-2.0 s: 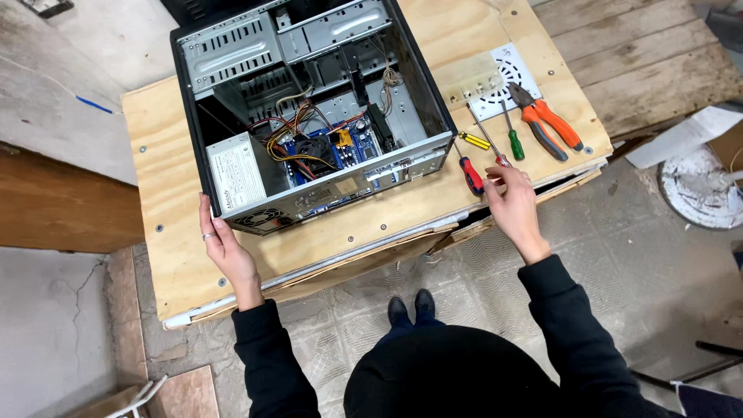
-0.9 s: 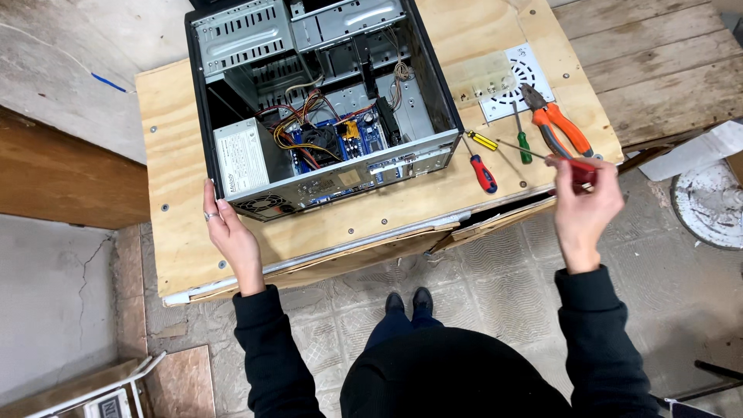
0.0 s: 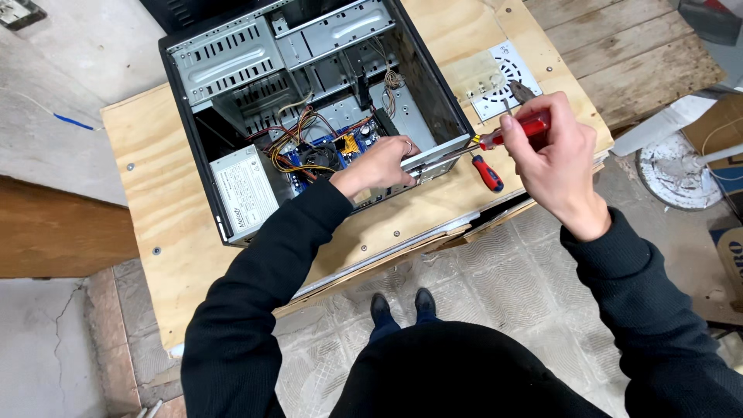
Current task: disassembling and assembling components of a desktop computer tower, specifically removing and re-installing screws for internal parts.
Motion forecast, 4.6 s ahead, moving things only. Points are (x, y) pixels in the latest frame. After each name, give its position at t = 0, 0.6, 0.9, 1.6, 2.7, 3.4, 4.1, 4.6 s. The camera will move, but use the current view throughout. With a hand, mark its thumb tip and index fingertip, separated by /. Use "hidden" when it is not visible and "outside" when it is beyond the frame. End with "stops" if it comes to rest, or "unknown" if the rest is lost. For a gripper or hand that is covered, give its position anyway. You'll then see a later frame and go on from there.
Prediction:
long screwdriver with translucent red handle: (490, 140) (449, 127) (427, 143) (426, 152) (429, 162) hidden hidden hidden
left hand: (415, 185)/(416, 156) (414, 184)/(413, 172) (415, 184)/(415, 166) (413, 184)/(416, 172) (414, 183)/(413, 172) (409, 181)/(401, 174) (416, 178)/(419, 163) (413, 174)/(409, 165)
right hand: (505, 117)/(524, 120) (443, 138)/(455, 115) (490, 127)/(454, 139) (423, 143)/(455, 109) (467, 126)/(467, 139) (459, 138)/(454, 151) (440, 150)/(443, 159) (455, 154)/(458, 156)

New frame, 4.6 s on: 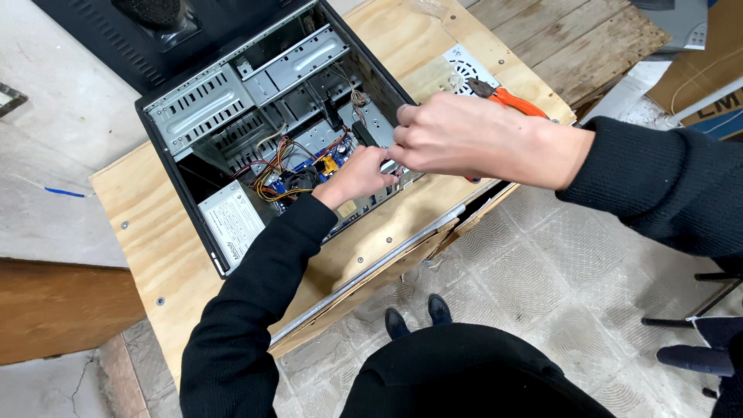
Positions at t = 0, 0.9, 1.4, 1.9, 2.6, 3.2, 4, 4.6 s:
long screwdriver with translucent red handle: hidden (394, 166) hidden hidden hidden (530, 93) (511, 151) (489, 148)
left hand: (394, 178)/(389, 171) (393, 182)/(396, 160) (392, 185)/(393, 168) (393, 184)/(396, 167) (391, 183)/(392, 171) (393, 177)/(396, 158) (394, 174)/(385, 179) (398, 192)/(373, 187)
right hand: (423, 148)/(426, 148) (392, 135)/(382, 133) (413, 130)/(396, 132) (411, 139)/(393, 141) (423, 141)/(412, 147) (545, 96)/(541, 79) (512, 157)/(520, 152) (507, 132)/(524, 121)

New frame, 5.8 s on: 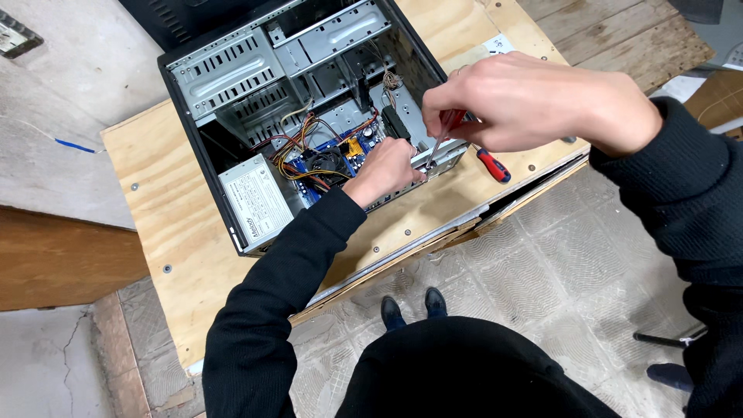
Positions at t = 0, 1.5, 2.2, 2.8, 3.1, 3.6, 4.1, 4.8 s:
long screwdriver with translucent red handle: (445, 130) hidden (580, 119) (514, 148) stops
left hand: (426, 180)/(399, 174) (427, 176)/(405, 174) (425, 168)/(419, 161) (424, 172)/(418, 160) (422, 174)/(419, 160) (422, 181)/(418, 165) (415, 186)/(412, 160) (418, 183)/(419, 162)
right hand: (460, 129)/(446, 135) (466, 144)/(459, 145) (610, 109)/(598, 121) (518, 160)/(521, 152) (508, 160)/(511, 152) (433, 180)/(434, 169) (425, 170)/(426, 169) (523, 180)/(524, 174)

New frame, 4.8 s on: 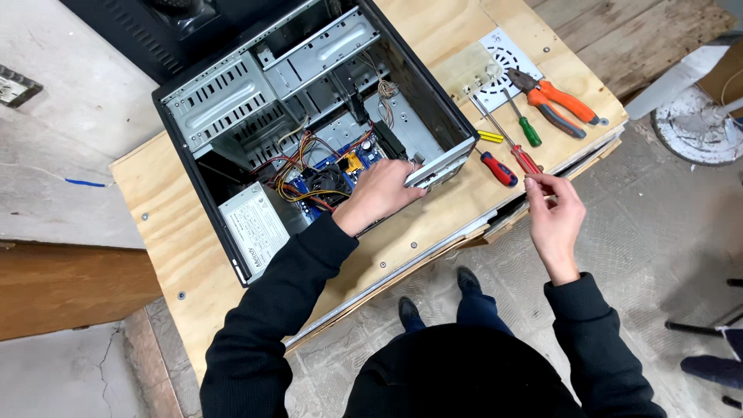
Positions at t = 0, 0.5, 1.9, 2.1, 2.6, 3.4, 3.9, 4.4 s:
long screwdriver with translucent red handle: (514, 149) (514, 149) (514, 149) (518, 148) (514, 149) (566, 174) (487, 260) (477, 247)
left hand: (420, 195)/(420, 172) (421, 183)/(426, 169) (418, 181)/(421, 166) (418, 181)/(423, 167) (437, 190)/(430, 166) (320, 242)/(323, 227) (289, 278)/(282, 258) (334, 240)/(333, 223)
right hand: (530, 182)/(531, 176) (544, 110)/(542, 106) (519, 130)/(514, 129) (527, 158)/(529, 149) (522, 173)/(523, 152) (574, 188)/(574, 173) (496, 275)/(496, 262) (483, 259)/(483, 249)

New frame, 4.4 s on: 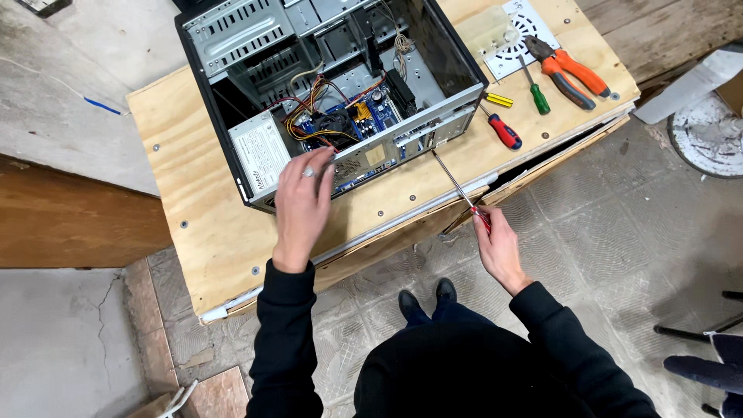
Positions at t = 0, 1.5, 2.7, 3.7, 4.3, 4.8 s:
left hand: (332, 170)/(333, 153) (398, 131)/(408, 117) (396, 133)/(405, 119) (399, 132)/(411, 114) stops

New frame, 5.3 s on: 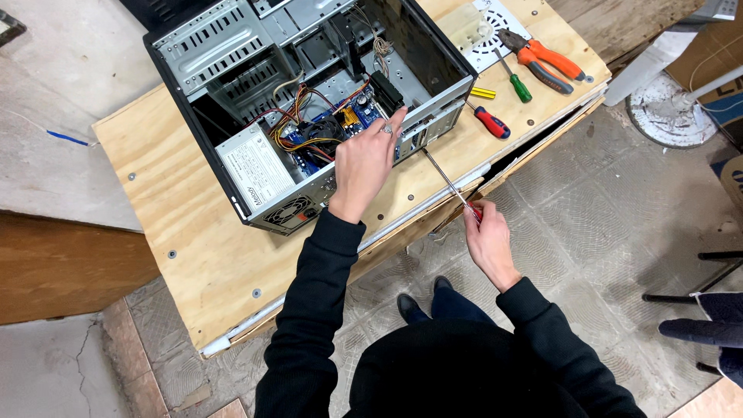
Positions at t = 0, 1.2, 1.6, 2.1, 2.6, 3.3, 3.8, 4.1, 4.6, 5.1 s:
long screwdriver with translucent red handle: (464, 203) (464, 206) (462, 205) (467, 202) (465, 200) (470, 181) (492, 179) (497, 175) (518, 151) (472, 127)
left hand: (398, 131)/(404, 111) (397, 132)/(404, 111) (399, 132)/(407, 109) (403, 130)/(409, 108) (405, 127)/(410, 105) (427, 173)/(429, 165) (433, 155)/(429, 158) (441, 161)/(442, 155) (448, 159)/(445, 160) (479, 161)/(479, 157)
right hand: (466, 211)/(474, 207) (461, 216)/(472, 209) (462, 214)/(467, 214) (466, 215)/(473, 209) (464, 212)/(472, 202) (487, 197)/(487, 194) (509, 193)/(508, 187) (515, 189)/(511, 181) (523, 165)/(519, 149) (480, 146)/(470, 135)

